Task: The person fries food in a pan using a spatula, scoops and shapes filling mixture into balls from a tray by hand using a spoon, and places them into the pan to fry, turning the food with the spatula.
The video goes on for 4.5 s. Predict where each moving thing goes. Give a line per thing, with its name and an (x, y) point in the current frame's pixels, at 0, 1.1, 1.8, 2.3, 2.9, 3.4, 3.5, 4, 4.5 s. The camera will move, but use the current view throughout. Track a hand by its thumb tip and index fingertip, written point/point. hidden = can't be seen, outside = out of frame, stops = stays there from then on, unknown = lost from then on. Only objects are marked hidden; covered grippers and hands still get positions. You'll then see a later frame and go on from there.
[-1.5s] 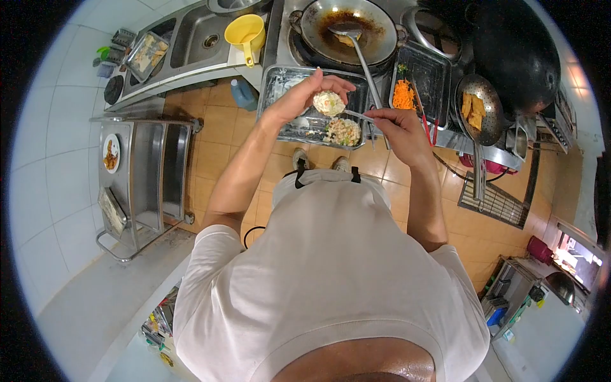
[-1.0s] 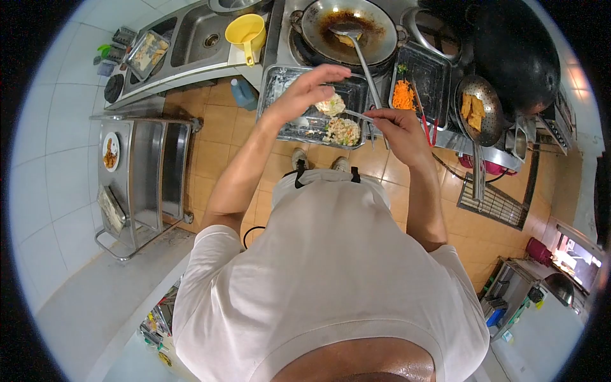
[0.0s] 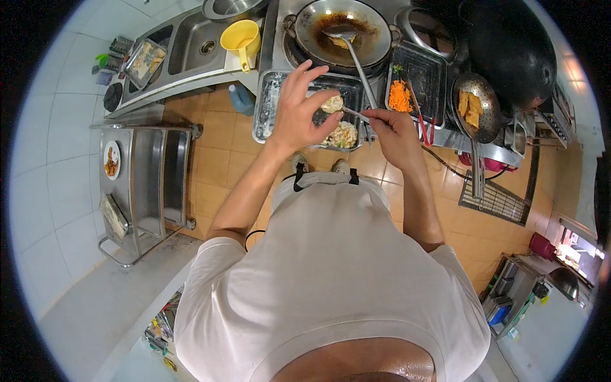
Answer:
left hand: (336, 113)/(336, 91) (330, 103)/(333, 83) (329, 110)/(330, 78) (328, 109)/(326, 77) (336, 120)/(336, 96) (330, 100)/(333, 87) (329, 100)/(332, 88) (335, 100)/(337, 86) (335, 117)/(345, 94)

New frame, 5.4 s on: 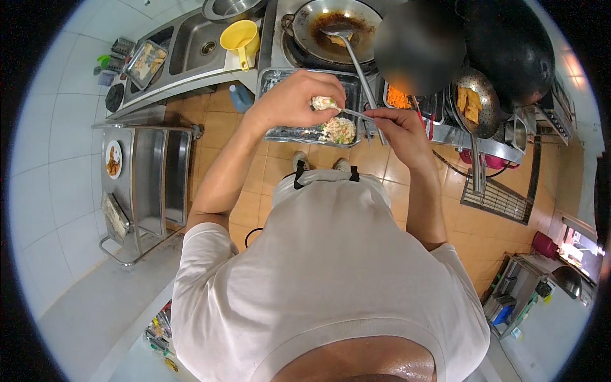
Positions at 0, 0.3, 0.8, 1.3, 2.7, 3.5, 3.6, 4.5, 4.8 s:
small metal spoon: (353, 113) (353, 113) (356, 111) (335, 130) (340, 141) stops
long metal spatula: (363, 78) (363, 78) (363, 78) (363, 78) (372, 55) (389, 47) (380, 47) (380, 36) (392, 25)
golden fried square piece: (338, 40) (338, 40) (338, 40) (338, 40) (338, 40) (323, 29) (316, 25) (324, 19) (344, 21)
ball of filling mixture: (325, 103) (324, 102) (330, 101) (321, 126) stops
left hand: (333, 113)/(339, 106) (335, 113)/(341, 105) (323, 101)/(327, 80) (284, 110)/(286, 108) (257, 107)/(243, 101) (250, 119)/(239, 116) (249, 117)/(238, 113) stops
right hand: (376, 121)/(365, 117) (378, 122)/(366, 118) (377, 117)/(367, 113) (344, 132)/(341, 130) (379, 110)/(385, 102) (424, 79)/(417, 86) (416, 78)/(409, 85) (420, 96)/(421, 91) (421, 76)/(423, 74)

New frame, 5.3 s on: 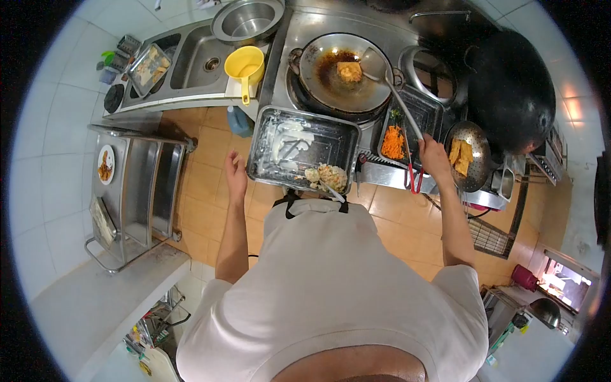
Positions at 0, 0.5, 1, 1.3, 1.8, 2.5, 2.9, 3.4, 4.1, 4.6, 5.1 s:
long metal spatula: (404, 108) (413, 107) (423, 99) (421, 97) (415, 95) (389, 100) (375, 116) (368, 128) (377, 137) (382, 138) (376, 135)
golden fried square piece: (349, 72) (349, 72) (349, 72) (349, 72) (335, 78) (324, 76) (326, 76) (326, 86) (333, 90) stops
right hand: (422, 140)/(423, 139) (433, 129)/(433, 130) (449, 112)/(451, 118) (452, 107)/(449, 111) (449, 108)/(447, 109) (425, 116)/(424, 113) (404, 158)/(409, 154) (394, 182)/(399, 173) (400, 186)/(405, 173) (404, 188)/(410, 172) (399, 185)/(405, 171)

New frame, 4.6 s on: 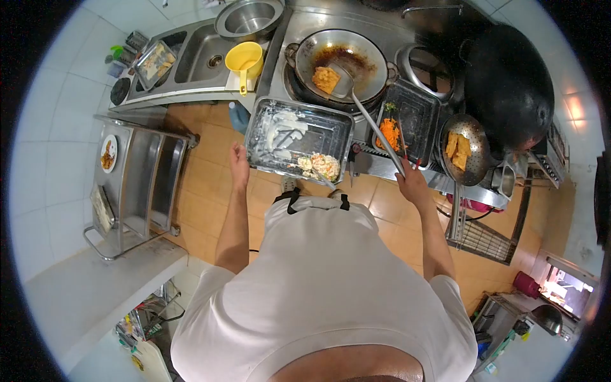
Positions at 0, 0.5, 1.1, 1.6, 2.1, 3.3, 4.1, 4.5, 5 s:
right hand: (397, 175)/(403, 160) (392, 173)/(397, 158) (391, 174)/(396, 160) (396, 177)/(401, 164) (393, 174)/(397, 161) (394, 172)/(397, 160) (392, 170)/(395, 157) (389, 165)/(391, 153) (395, 165)/(398, 155)

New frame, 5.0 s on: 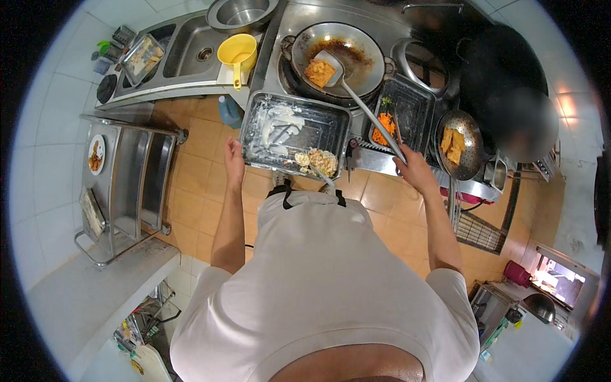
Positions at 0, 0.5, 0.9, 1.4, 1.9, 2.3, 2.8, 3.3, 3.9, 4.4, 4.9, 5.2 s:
long metal spatula: (370, 116) (369, 116) (371, 117) (371, 115) (368, 113) (370, 112) (410, 133) (477, 202) (486, 203) (397, 108) (362, 88) (357, 84)
golden fried square piece: (319, 72) (320, 72) (321, 72) (324, 73) (324, 74) (321, 73) (359, 72) (469, 147) (467, 161) stops
left hand: (237, 142)/(232, 137) (236, 143)/(231, 137) (237, 142)/(231, 136) (233, 143)/(228, 136) (231, 144)/(225, 138) (232, 143)/(226, 137) (236, 139)/(232, 132) (243, 134)/(237, 128) (241, 135)/(237, 129) (239, 131)/(242, 135) (240, 134)/(239, 129) (244, 135)/(242, 128)
right hand: (395, 162)/(398, 151) (397, 157)/(398, 153) (395, 153)/(397, 155) (403, 163)/(404, 153) (401, 163)/(402, 151) (399, 151)/(399, 151) (428, 182)/(422, 179) (462, 234)/(459, 233) (463, 231)/(467, 230) (408, 169)/(413, 151) (378, 140)/(380, 119) (374, 137)/(379, 118)

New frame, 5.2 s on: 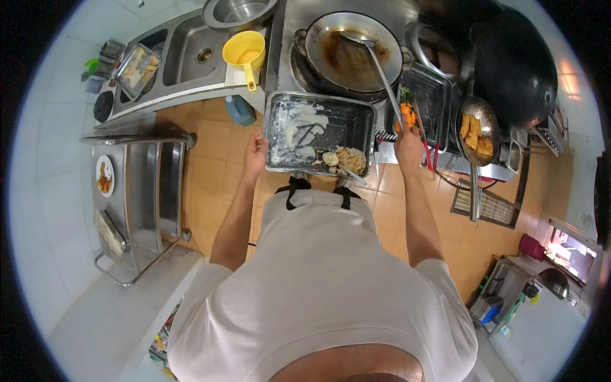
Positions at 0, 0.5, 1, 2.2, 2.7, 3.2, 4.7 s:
small metal spoon: (352, 175) (352, 175) (352, 175) (368, 95) (368, 74) stops
ball of filling mixture: (330, 159) (330, 159) (330, 159) (355, 84) (356, 69) (354, 71) (352, 64)
left hand: (267, 140)/(262, 132) (269, 143)/(262, 134) (269, 146)/(258, 138) (338, 110)/(353, 88) (342, 84)/(339, 82) (344, 82)/(343, 79) (327, 76)/(324, 74)
right hand: (403, 134)/(406, 114) (395, 139)/(399, 119) (395, 139)/(404, 129) (376, 100)/(375, 102) (374, 75)/(374, 80) (367, 79)/(369, 80) (374, 78)/(376, 77)

